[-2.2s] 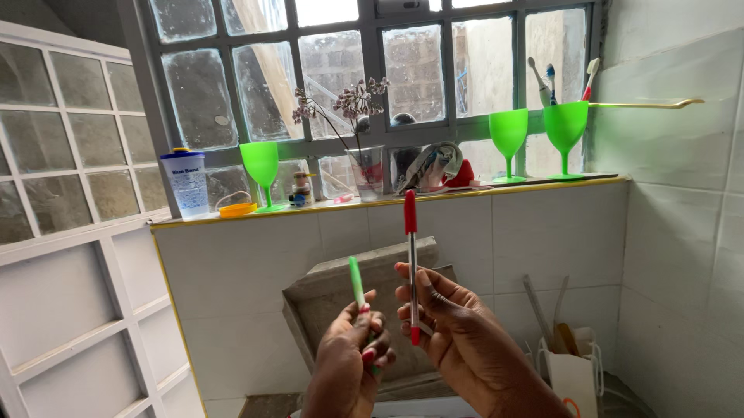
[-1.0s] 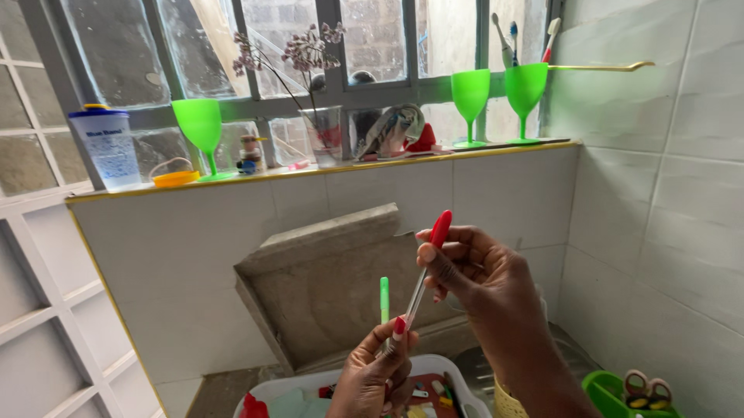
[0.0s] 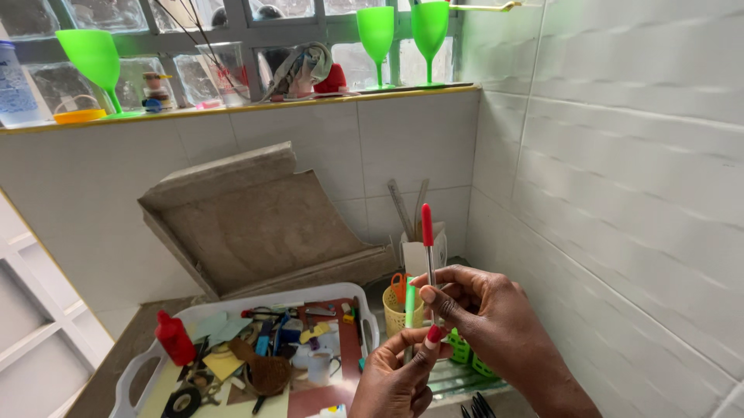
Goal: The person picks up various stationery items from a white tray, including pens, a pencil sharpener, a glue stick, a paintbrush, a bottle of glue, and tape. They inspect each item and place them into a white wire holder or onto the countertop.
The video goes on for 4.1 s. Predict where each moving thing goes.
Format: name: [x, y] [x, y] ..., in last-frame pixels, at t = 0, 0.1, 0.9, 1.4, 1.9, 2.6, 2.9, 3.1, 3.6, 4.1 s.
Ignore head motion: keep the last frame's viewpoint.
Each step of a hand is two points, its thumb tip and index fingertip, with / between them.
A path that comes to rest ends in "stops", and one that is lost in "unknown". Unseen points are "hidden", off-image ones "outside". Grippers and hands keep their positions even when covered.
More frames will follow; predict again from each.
red-capped ballpoint pen: [431, 276] [434, 279] outside outside outside outside hidden hidden hidden hidden
green and white pen: [409, 329] [410, 335] outside outside outside outside outside [120, 372] [136, 327] [201, 339]
left hand: [431, 337]/[442, 337] [435, 343]/[442, 341] outside outside outside outside outside/[180, 394] [85, 372]/[140, 325] [102, 327]/[125, 281] [127, 335]/[136, 309]
right hand: [425, 292]/[418, 281] [430, 299]/[427, 298] outside outside outside outside [200, 413]/[201, 401] [161, 382]/[183, 358] [205, 333]/[211, 330] [301, 303]/[295, 318]

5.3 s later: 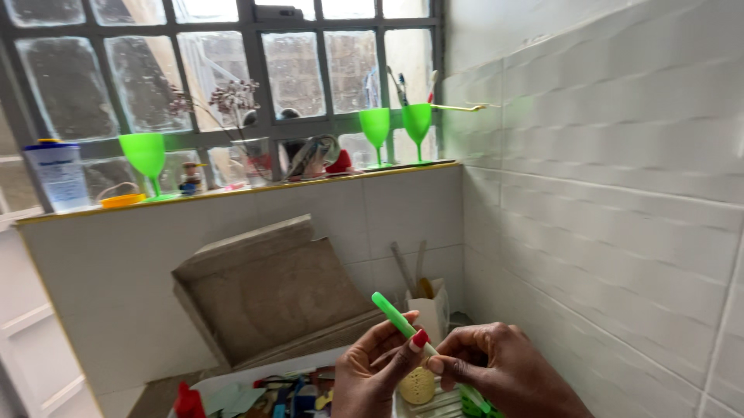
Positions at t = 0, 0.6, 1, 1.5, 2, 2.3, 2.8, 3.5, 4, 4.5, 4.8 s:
green and white pen: [418, 337] [446, 269] [462, 243] [425, 243] [359, 231] [350, 226] [366, 196] [416, 217] [422, 269] [425, 302] [422, 297]
left hand: [419, 338]/[413, 314] [448, 256]/[451, 251] [492, 268]/[491, 255] [411, 234]/[416, 227] [360, 220]/[369, 214] [361, 228]/[368, 221] [365, 223]/[369, 221] [409, 250]/[409, 246] [423, 291]/[425, 287] [426, 312]/[425, 304] [424, 308]/[422, 302]
right hand: [426, 362]/[436, 368] [501, 323]/[488, 322] [492, 301]/[499, 302] [476, 273]/[489, 274] [378, 223]/[383, 199] [341, 193]/[342, 183] [355, 163]/[359, 156] [409, 192]/[407, 187] [417, 255]/[418, 255] [421, 308]/[427, 298] [421, 303]/[423, 293]

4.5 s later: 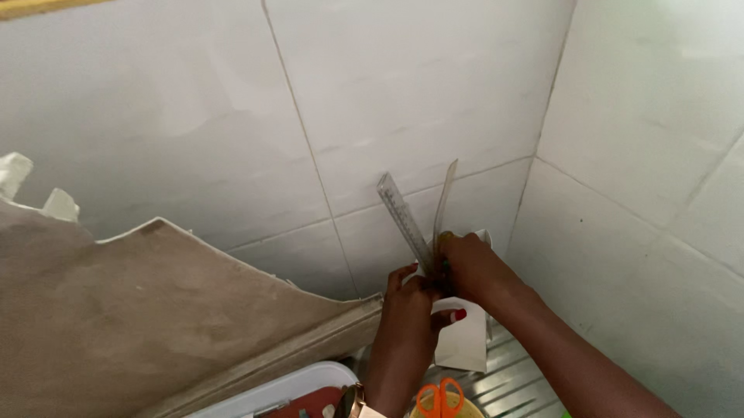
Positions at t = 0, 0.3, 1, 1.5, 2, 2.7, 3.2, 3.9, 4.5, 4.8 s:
left hand: [456, 319]/[451, 295] [451, 313]/[445, 292] [174, 413]/[120, 254] unknown
right hand: [436, 283]/[447, 257] [438, 280]/[442, 254] [293, 172]/[277, 92] outside outside/[318, 414] outside outside outside unknown

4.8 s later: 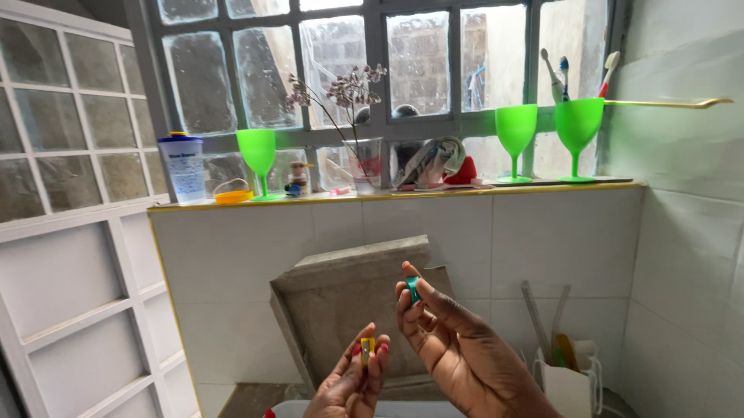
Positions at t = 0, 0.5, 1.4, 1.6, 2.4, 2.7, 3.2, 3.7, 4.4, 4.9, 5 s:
teal pencil sharpener: [413, 289] [412, 294] [405, 313] [408, 318] [396, 323] [372, 345] [357, 389] outside outside outside outside
yellow pencil sharpener: [367, 349] [363, 355] [350, 370] hidden hidden hidden hidden hidden outside outside outside
left hand: [354, 353]/[371, 332] [363, 343]/[370, 319] [395, 336]/[380, 301] [362, 323]/[400, 326] [377, 335]/[413, 332] [361, 340]/[405, 338] [348, 384]/[393, 393] outside outside outside outside
right hand: [431, 287]/[407, 276] [441, 282]/[401, 291] [416, 317]/[411, 295] [388, 333]/[405, 289] [408, 326]/[398, 304] [397, 348]/[362, 338] [356, 411]/[353, 364] outside outside outside outside

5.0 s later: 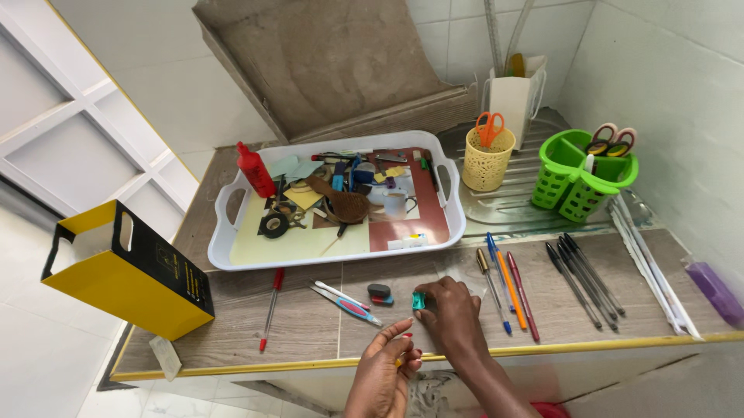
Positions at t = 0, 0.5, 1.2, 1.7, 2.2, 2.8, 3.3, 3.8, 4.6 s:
teal pencil sharpener: [418, 301] [406, 315] [406, 315] [406, 315] [406, 315] [406, 315] [406, 315] [414, 293] [417, 277]
yellow pencil sharpener: [400, 361] [364, 266] hidden hidden hidden [189, 130] [395, 244] [422, 282] [429, 276]
left hand: [407, 340]/[411, 324] [365, 258]/[365, 227] unknown
right hand: [419, 315]/[419, 292] [412, 216]/[400, 198] unknown

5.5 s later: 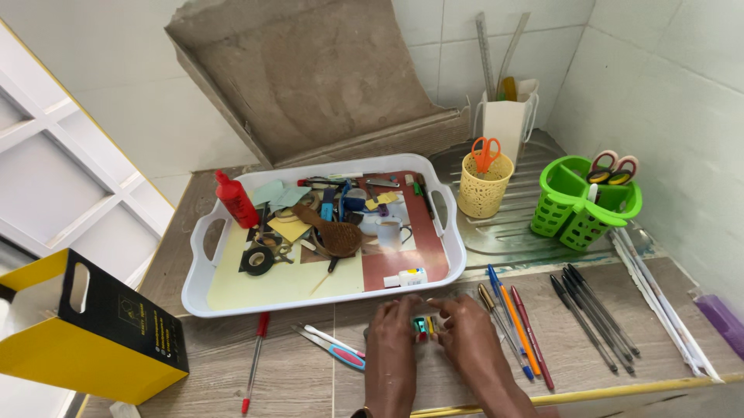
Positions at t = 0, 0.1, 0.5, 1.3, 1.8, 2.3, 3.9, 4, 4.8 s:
purple pencil sharpener: [382, 210] [382, 210] hidden hidden hidden hidden [333, 123] [332, 100] outside
left hand: [402, 329]/[417, 298] [404, 321]/[412, 285] [353, 251]/[357, 208] [382, 213]/[372, 177] [401, 249]/[398, 211] [385, 234]/[390, 227] [309, 114]/[345, 113] [306, 93]/[343, 92] outside
right hand: [438, 337]/[430, 299] [436, 324]/[429, 285] [428, 237]/[425, 195] [416, 202]/[412, 167] [406, 204]/[403, 208] [417, 217]/[415, 204] unknown

